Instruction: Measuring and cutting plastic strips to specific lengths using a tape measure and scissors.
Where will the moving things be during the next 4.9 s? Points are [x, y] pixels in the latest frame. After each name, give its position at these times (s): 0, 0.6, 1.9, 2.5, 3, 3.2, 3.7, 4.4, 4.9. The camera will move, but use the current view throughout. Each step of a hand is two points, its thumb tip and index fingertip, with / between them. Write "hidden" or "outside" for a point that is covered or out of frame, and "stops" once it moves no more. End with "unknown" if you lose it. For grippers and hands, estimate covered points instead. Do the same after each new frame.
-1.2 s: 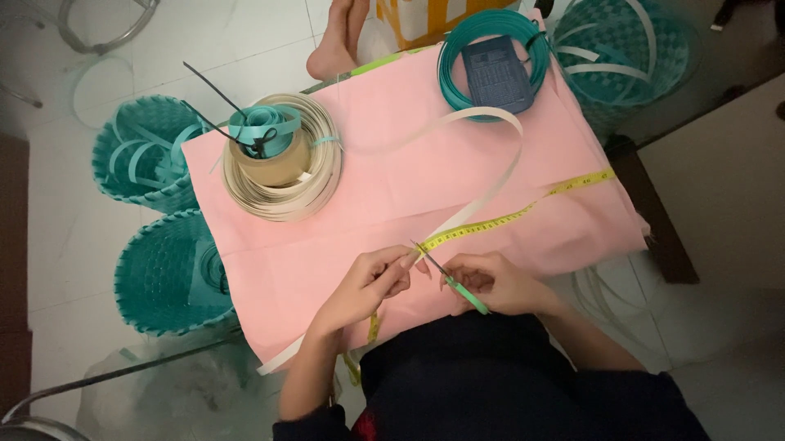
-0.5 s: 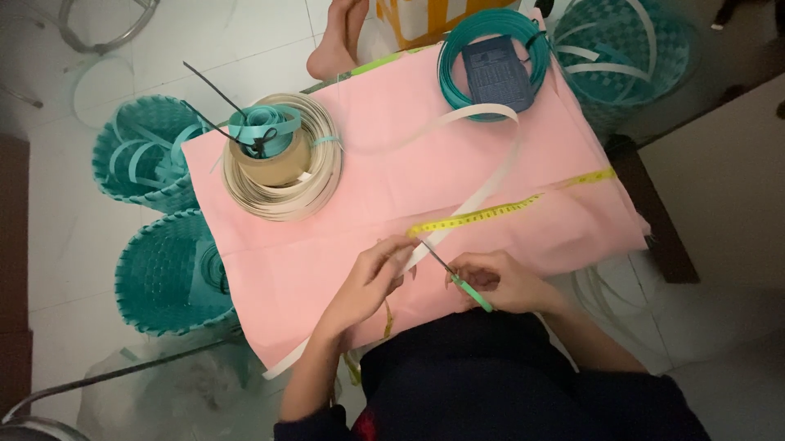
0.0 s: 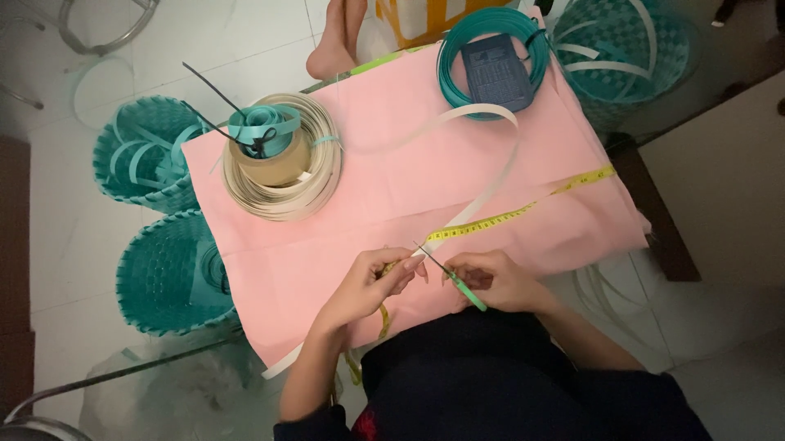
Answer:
yellow tape measure: [437, 235] [439, 238] [500, 301] [487, 303] [442, 321] stops
long cream plastic strip: [510, 163] [514, 163] [478, 215] [478, 215] [343, 228] [235, 307] [172, 243] [194, 184] [194, 184]
cut piece of cream plastic strip: [286, 361] [286, 362] [301, 412] [313, 394] [319, 406] [321, 411] [328, 425] [314, 380] [331, 369]
left hand: [411, 259]/[425, 275] [415, 261]/[429, 272] [307, 408]/[307, 418] [281, 400]/[286, 393] [321, 440]/outside outside [333, 420]/[339, 429] [264, 348]/[286, 353] [284, 333]/[303, 336]
right hand: [453, 303]/[447, 273] [449, 297]/[446, 272] [655, 262]/[650, 234] [623, 192]/[636, 186] [357, 268]/[356, 260] [254, 274]/[234, 258] [254, 275]/[245, 275] [702, 227]/[723, 222] [602, 242]/[603, 247]

